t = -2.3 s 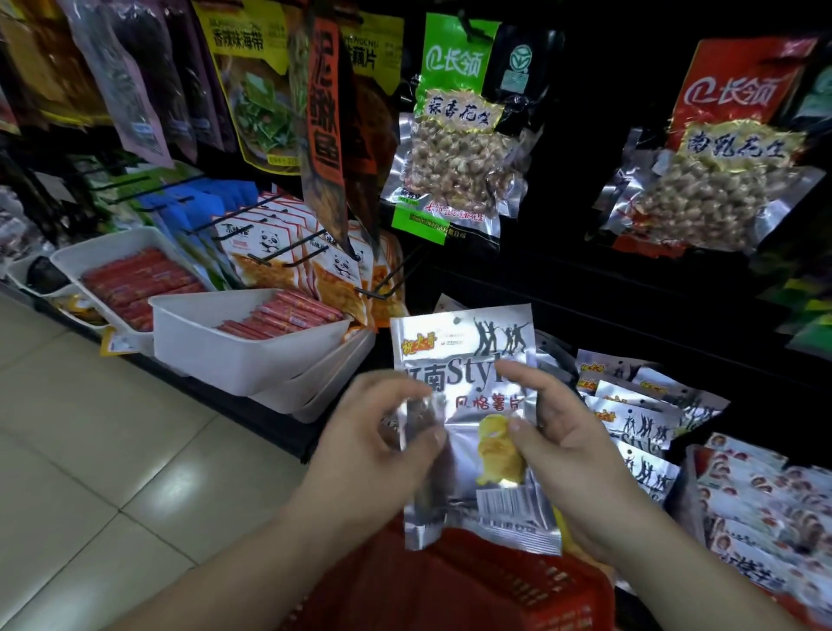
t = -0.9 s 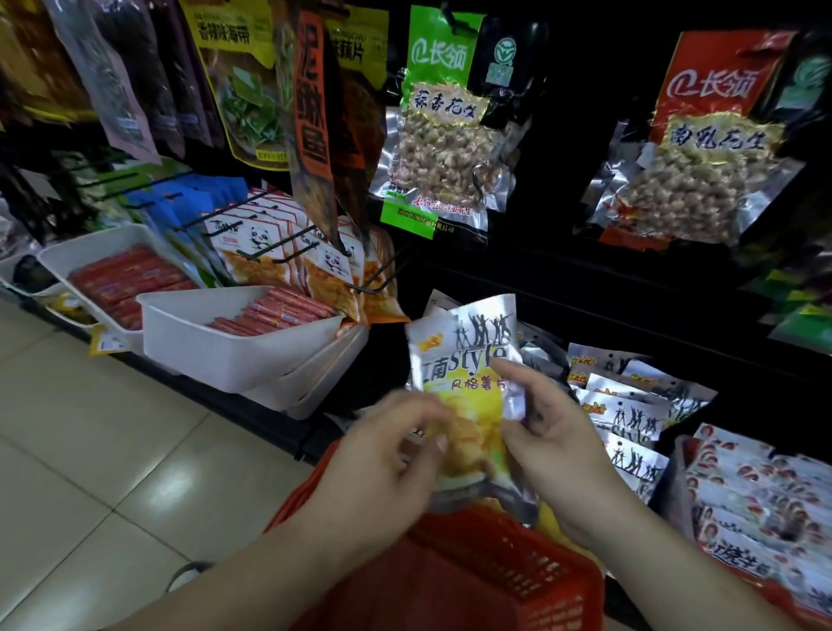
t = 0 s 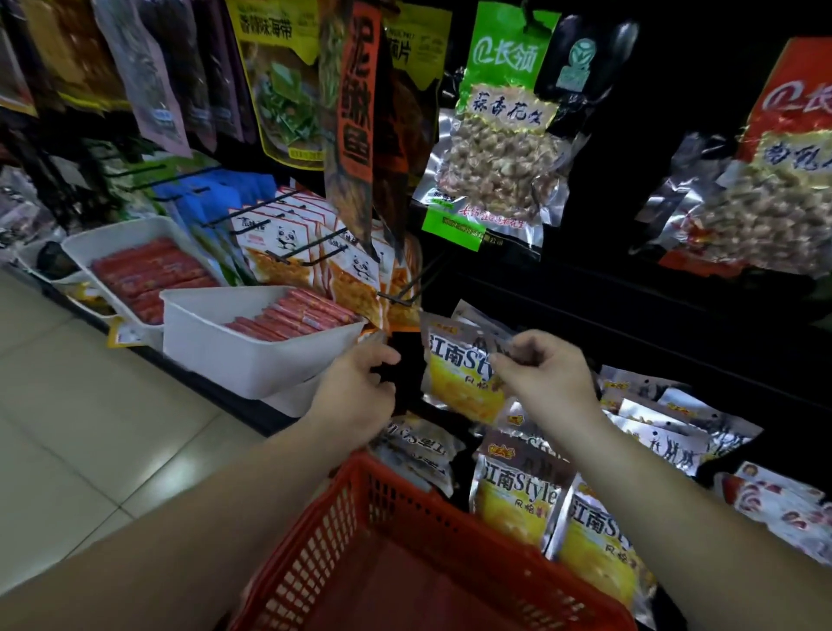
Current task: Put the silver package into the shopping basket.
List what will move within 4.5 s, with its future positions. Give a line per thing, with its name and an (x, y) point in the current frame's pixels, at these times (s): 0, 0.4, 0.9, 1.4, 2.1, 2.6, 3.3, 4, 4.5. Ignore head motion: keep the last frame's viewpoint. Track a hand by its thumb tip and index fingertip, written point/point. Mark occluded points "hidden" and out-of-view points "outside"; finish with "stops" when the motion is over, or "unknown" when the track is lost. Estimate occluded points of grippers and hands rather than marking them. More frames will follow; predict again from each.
silver and yellow chip packet: (464, 371) (432, 406) (438, 413) (440, 413) hidden hidden hidden hidden hidden
silver and yellow chip packet: (484, 325) (484, 325) (460, 354) (449, 357) (470, 416) (567, 473) (542, 427) (509, 401) (529, 441)
left hand: (388, 380)/(404, 360) (393, 404)/(403, 386) (405, 383)/(415, 373) (402, 371)/(417, 363) (438, 381)/(427, 384) (469, 419)/(479, 366) (450, 413)/(437, 329) (459, 457)/(490, 402) (463, 412)/(461, 372)
right hand: (492, 359)/(500, 363) (453, 412)/(454, 418) (478, 373)/(476, 358) (478, 358)/(477, 350) (510, 365)/(521, 346) (534, 441)/(544, 408) (532, 460)/(550, 365) (533, 445)/(541, 371) (549, 445)/(533, 394)

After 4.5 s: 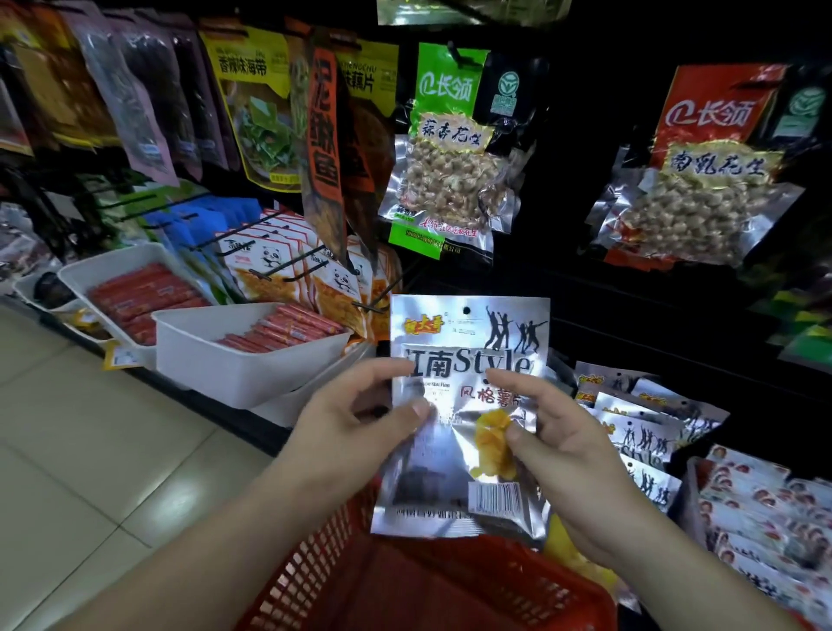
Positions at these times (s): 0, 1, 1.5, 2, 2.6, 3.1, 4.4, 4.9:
silver and yellow chip packet: (464, 416) (418, 394) (463, 436) (451, 442) (438, 355) (427, 398) stops
silver and yellow chip packet: (458, 348) (458, 348) (458, 348) (458, 348) (451, 352) (446, 354) (441, 369) (438, 343)
left hand: (422, 402)/(420, 367) (373, 375)/(377, 339) (447, 489)/(488, 460) (420, 406)/(410, 364) (378, 378)/(379, 357) (370, 373)/(383, 363) (389, 366)/(399, 356) (388, 364)/(393, 350)
right hand: (505, 429)/(485, 383) (473, 475)/(462, 385) (464, 395)/(487, 344) (478, 414)/(462, 389) (450, 331)/(439, 324) (435, 365)/(441, 386) (455, 362)/(459, 360) (458, 327)/(459, 325)

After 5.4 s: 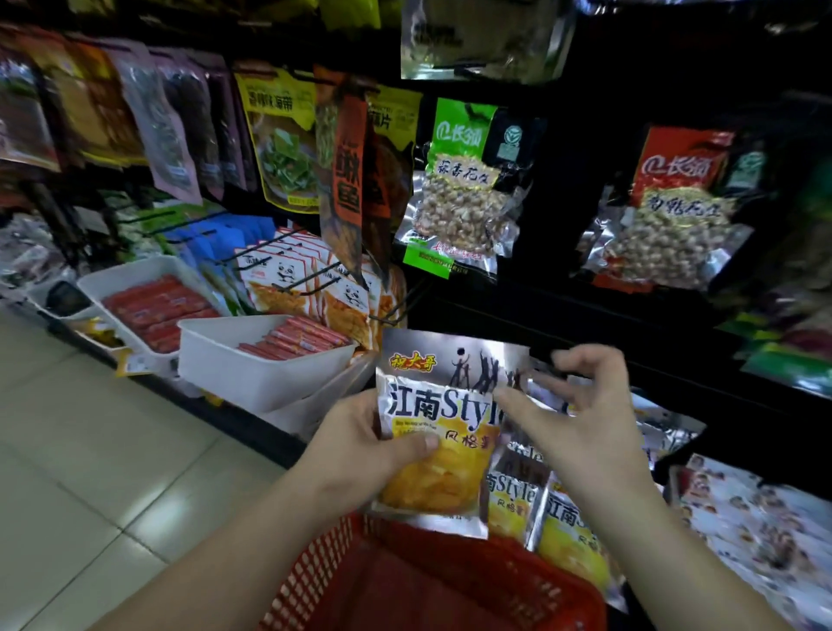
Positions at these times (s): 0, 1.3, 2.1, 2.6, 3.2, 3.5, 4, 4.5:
silver and yellow chip packet: (442, 432) (474, 425) (468, 381) (495, 429) (487, 407) (470, 412) (498, 434) (422, 409)
left hand: (434, 439)/(436, 412) (440, 426)/(456, 372) (435, 420)/(436, 365) (470, 444)/(482, 428) (443, 454)/(449, 385) (436, 413)/(435, 373) (491, 524)/(512, 506) (390, 382)/(383, 380)
right hand: (497, 395)/(547, 368) (509, 423)/(524, 364) (489, 453)/(498, 375) (509, 423)/(504, 374) (503, 422)/(529, 349) (489, 478)/(501, 369) (521, 424)/(533, 426) (466, 348)/(452, 365)

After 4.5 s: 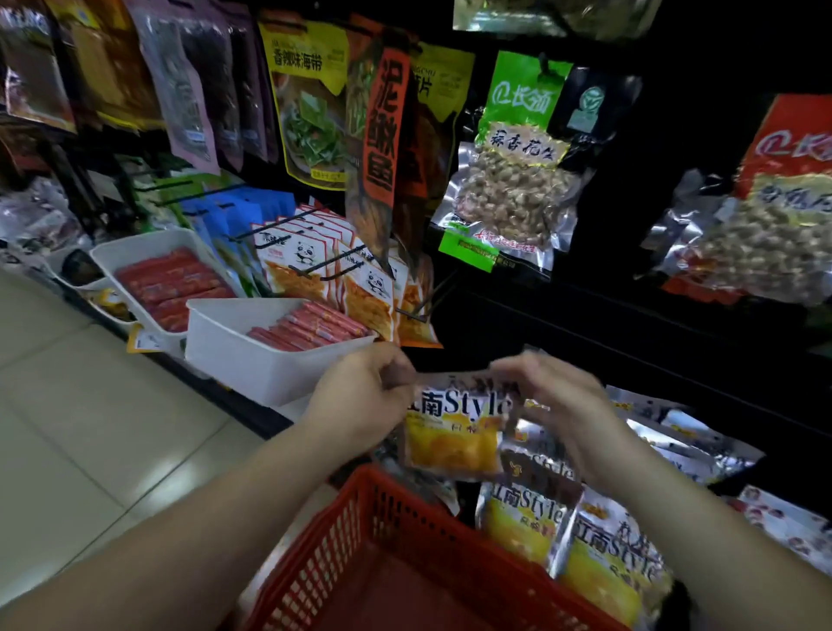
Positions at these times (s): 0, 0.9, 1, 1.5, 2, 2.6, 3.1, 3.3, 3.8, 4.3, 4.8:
silver and yellow chip packet: (455, 423) (446, 348) (446, 348) (440, 373) (451, 388) hidden hidden hidden hidden hidden hidden
silver and yellow chip packet: hidden (470, 403) (468, 401) (472, 346) (478, 347) (477, 450) (520, 473) (524, 465) (519, 438) (500, 395) (544, 404)
left hand: (416, 385)/(409, 383) (413, 341)/(407, 343) (413, 341)/(405, 343) (401, 358)/(404, 358) (425, 390)/(431, 366) (467, 418)/(443, 411) (463, 430)/(485, 376) (467, 417)/(474, 360) (478, 441)/(477, 375) (478, 468)/(468, 381) (508, 481)/(535, 463)
right hand: (512, 355)/(491, 372) (472, 423)/(478, 406) (475, 419)/(475, 413) (505, 348)/(501, 349) (510, 342)/(506, 339) (539, 428)/(580, 412) (546, 438)/(562, 382) (540, 458)/(563, 384) (552, 444)/(568, 395) (539, 460)/(561, 390) (544, 447)/(548, 390)

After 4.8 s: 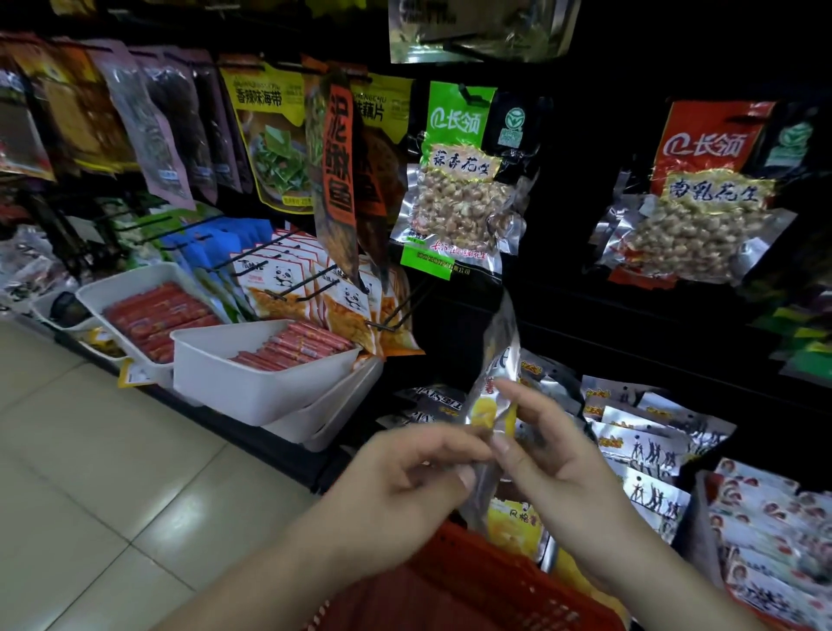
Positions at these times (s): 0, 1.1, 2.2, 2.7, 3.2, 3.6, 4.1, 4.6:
silver and yellow chip packet: (494, 397) (500, 455) (484, 416) (471, 448) (434, 444) (432, 377) (429, 362) (421, 349)
bunch of silver chip packets: (422, 410) (422, 410) (422, 410) (422, 410) (422, 410) (422, 410) (410, 453) (398, 449)
left hand: (467, 471)/(490, 452) (456, 423)/(464, 386) (448, 450)/(463, 394) (494, 550)/(531, 531) (421, 437)/(414, 424) (396, 394)/(409, 381) (381, 485)/(398, 450) (382, 423)/(387, 421)
right hand: (497, 436)/(496, 384) (508, 425)/(509, 385) (506, 489)/(496, 390) (485, 421)/(478, 376) (475, 426)/(525, 326) (467, 365)/(487, 374) (448, 368)/(455, 373) (396, 436)/(405, 443)

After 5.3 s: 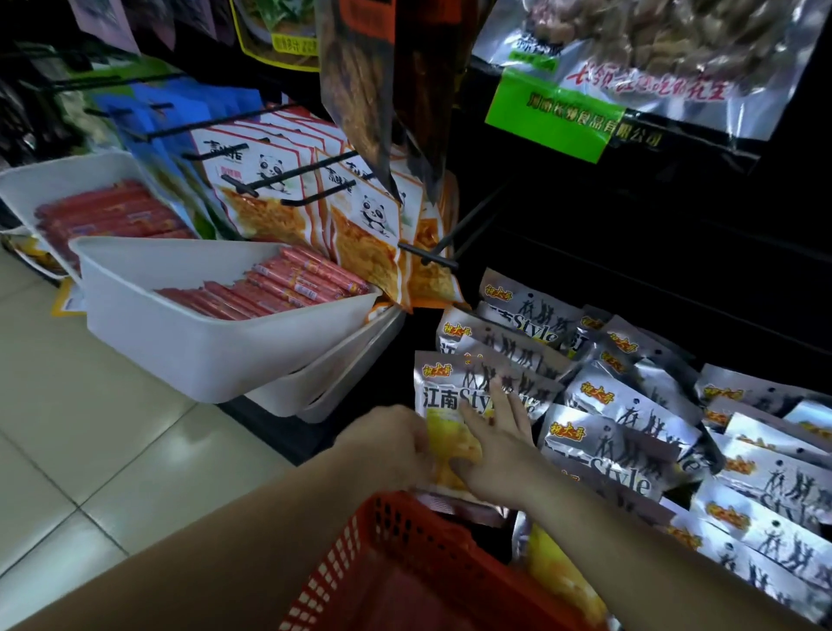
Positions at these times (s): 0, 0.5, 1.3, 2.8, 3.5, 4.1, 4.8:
silver and yellow chip packet: (562, 559) (562, 559) (562, 559) (576, 511) (628, 627) (624, 571) (666, 459)
bunch of silver chip packets: (462, 423) (453, 420) (462, 421) outside stops
left hand: (432, 460)/(425, 453) (439, 472)/(439, 430) (415, 444)/(426, 400) (562, 521)/(555, 499) outside (657, 580)/(713, 518) outside/(753, 543)
right hand: (454, 461)/(456, 396) (495, 386)/(501, 328) (496, 356)/(492, 343) (634, 471)/(638, 472) outside outside outside

